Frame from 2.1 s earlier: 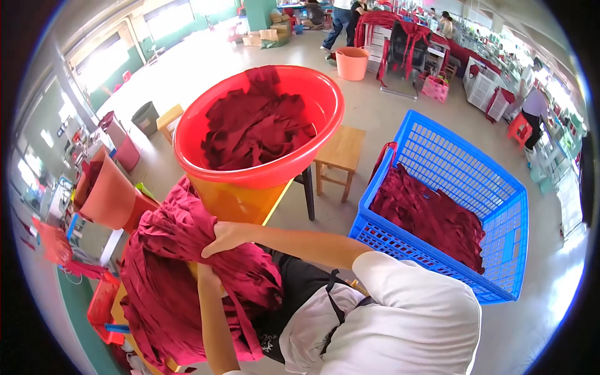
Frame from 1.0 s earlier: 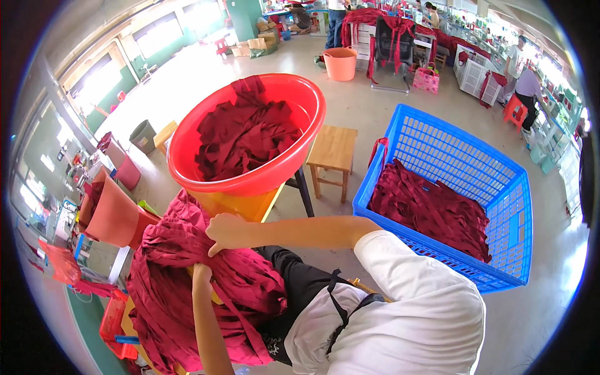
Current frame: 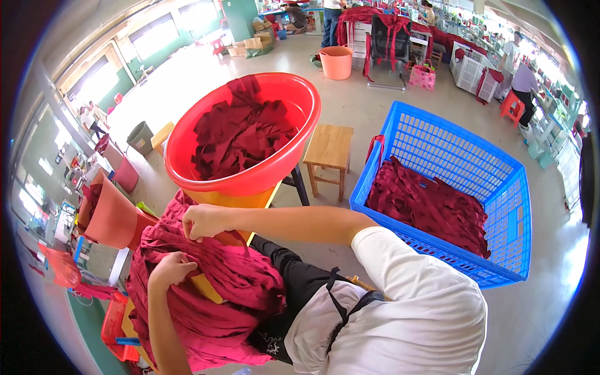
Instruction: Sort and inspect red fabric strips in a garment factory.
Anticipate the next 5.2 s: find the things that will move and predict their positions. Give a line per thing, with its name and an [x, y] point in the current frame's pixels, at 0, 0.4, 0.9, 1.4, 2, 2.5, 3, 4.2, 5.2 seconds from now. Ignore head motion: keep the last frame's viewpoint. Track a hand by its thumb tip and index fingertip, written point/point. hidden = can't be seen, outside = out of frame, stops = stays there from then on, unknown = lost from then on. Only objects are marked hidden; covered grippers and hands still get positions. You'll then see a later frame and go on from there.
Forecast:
single red fabric strip: [187, 251] [178, 249] [155, 241] [139, 269] [119, 286] [115, 274] [113, 278] [152, 268] [220, 268]
left hand: [196, 266]/[188, 270] [176, 284]/[175, 279] [148, 251]/[154, 228] [126, 248]/[128, 243] [103, 232]/[121, 250] [160, 240]/[154, 215] [138, 232]/[159, 237] [161, 271]/[139, 250] [167, 324]/[175, 333]
right hand: [196, 238]/[193, 238] [182, 234]/[178, 236] [171, 218]/[162, 224] [187, 215]/[159, 215] [162, 247]/[149, 244] [124, 216]/[123, 214] [130, 244]/[151, 238] [160, 251]/[162, 262] [279, 228]/[279, 225]

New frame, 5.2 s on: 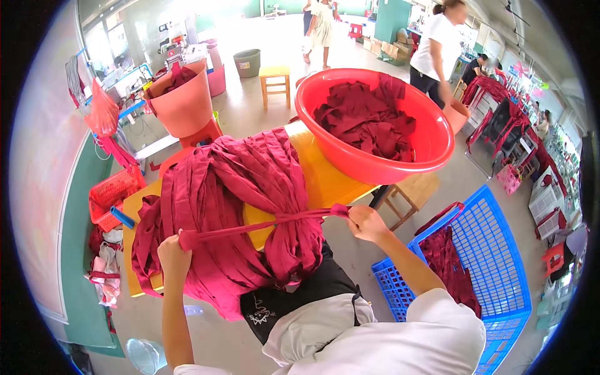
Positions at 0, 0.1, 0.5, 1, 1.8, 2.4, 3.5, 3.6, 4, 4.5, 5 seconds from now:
single red fabric strip: [279, 219] [280, 220] [273, 220] [273, 219] [277, 220] [274, 218] [287, 212] [293, 212] [292, 217] [280, 221] [280, 222]
left hand: [181, 233]/[181, 246] [178, 232]/[177, 246] [230, 228]/[217, 215] [248, 209]/[256, 211] [236, 208]/[250, 210] [233, 209]/[244, 218] [266, 234]/[267, 260] [269, 235]/[270, 261] [265, 245]/[268, 270] [247, 251]/[257, 275] [251, 250]/[263, 272]
right hand: [350, 221]/[352, 219] [346, 222]/[350, 218] [334, 235]/[339, 218] [323, 235]/[310, 244] [327, 229]/[328, 222] [321, 210]/[321, 208] [310, 165]/[312, 166] [312, 161]/[315, 163] [312, 165]/[317, 168] [308, 170]/[310, 172] [302, 175]/[308, 179]

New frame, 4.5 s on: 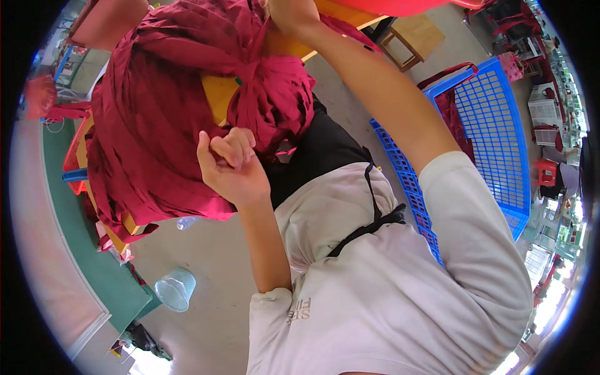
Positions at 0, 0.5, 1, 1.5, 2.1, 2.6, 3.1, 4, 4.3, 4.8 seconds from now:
single red fabric strip: [247, 74] [249, 77] [250, 71] [226, 90] [278, 70] [248, 55] [278, 17] [211, 81] [205, 77] [220, 66]
left hand: [206, 134]/[229, 165] [216, 129]/[240, 155] [217, 103]/[237, 103] [239, 90]/[240, 94] [262, 64]/[273, 70] [226, 35]/[243, 45] [189, 56]/[235, 26] [221, 58]/[240, 47] [268, 65]/[270, 58] [253, 55]/[268, 59]
right hand: [280, 5]/[284, 9] [272, 12]/[282, 17] [288, 10]/[289, 5] [203, 237]/[184, 233] [262, 44]/[251, 41] [288, 11]/[278, 4] outside [235, 65]/[225, 60] [227, 70]/[230, 64] [250, 56]/[253, 53]

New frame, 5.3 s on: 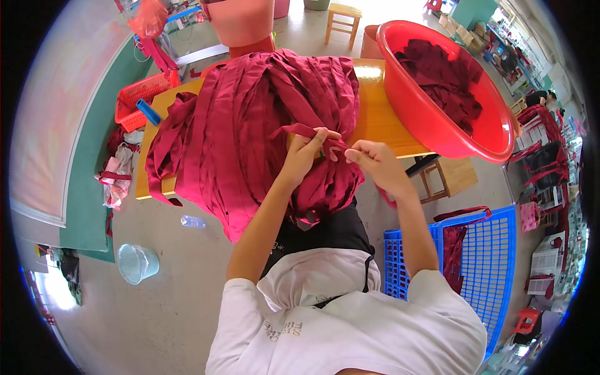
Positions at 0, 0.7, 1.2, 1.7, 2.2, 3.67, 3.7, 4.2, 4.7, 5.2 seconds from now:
bundle of red fabric strips: [334, 136] [334, 136] [334, 136] [334, 136] [334, 136] [313, 141] [314, 137] [313, 126] [325, 104] [317, 120]
single red fabric strip: [333, 144] [334, 144] [314, 148] [319, 157] [329, 153] hidden hidden hidden hidden hidden
left hand: [323, 127]/[339, 135] [332, 130]/[328, 139] [334, 146]/[332, 143] [350, 160]/[346, 161] [351, 176]/[349, 197] [275, 86]/[271, 60] [277, 86]/[272, 60] [282, 88]/[270, 61] [294, 87]/[269, 59] [278, 85]/[266, 61]
right hand: [348, 151]/[350, 162] [342, 157]/[346, 174] [337, 128]/[328, 110] [335, 123]/[323, 119] [334, 107]/[324, 104] [328, 146]/[349, 122] [329, 146]/[350, 123] [339, 132]/[345, 112] [353, 98]/[351, 85] [336, 134]/[341, 111]

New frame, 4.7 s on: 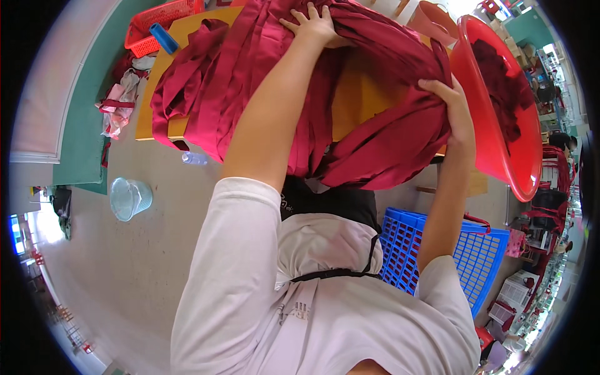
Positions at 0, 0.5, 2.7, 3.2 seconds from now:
bundle of red fabric strips: [427, 98] [406, 120] outside hidden
left hand: [351, 42]/[329, 5] [330, 34]/[323, 5] [339, 34]/[327, 19] [287, 18]/outside
right hand: [427, 86]/[425, 69] [396, 116]/[405, 91] unknown

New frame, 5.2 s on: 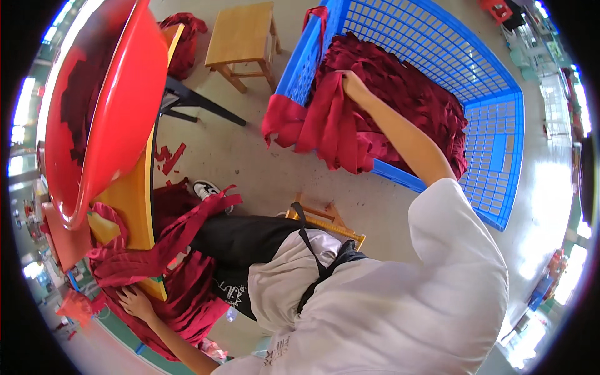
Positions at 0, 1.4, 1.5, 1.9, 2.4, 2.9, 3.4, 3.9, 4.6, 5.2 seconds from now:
bundle of red fabric strips: [352, 117] [337, 119] [336, 119] [338, 113] [332, 112] [340, 104] [350, 99] [389, 117] stops
right hand: [328, 85]/[327, 82] [350, 132]/[316, 115] [346, 135]/[315, 123] [318, 118]/[313, 115] [347, 128]/[331, 103] [306, 108]/[300, 108] [318, 131]/[302, 104] [364, 113]/[369, 111] [410, 182]/[421, 176] [387, 93]/[398, 95]

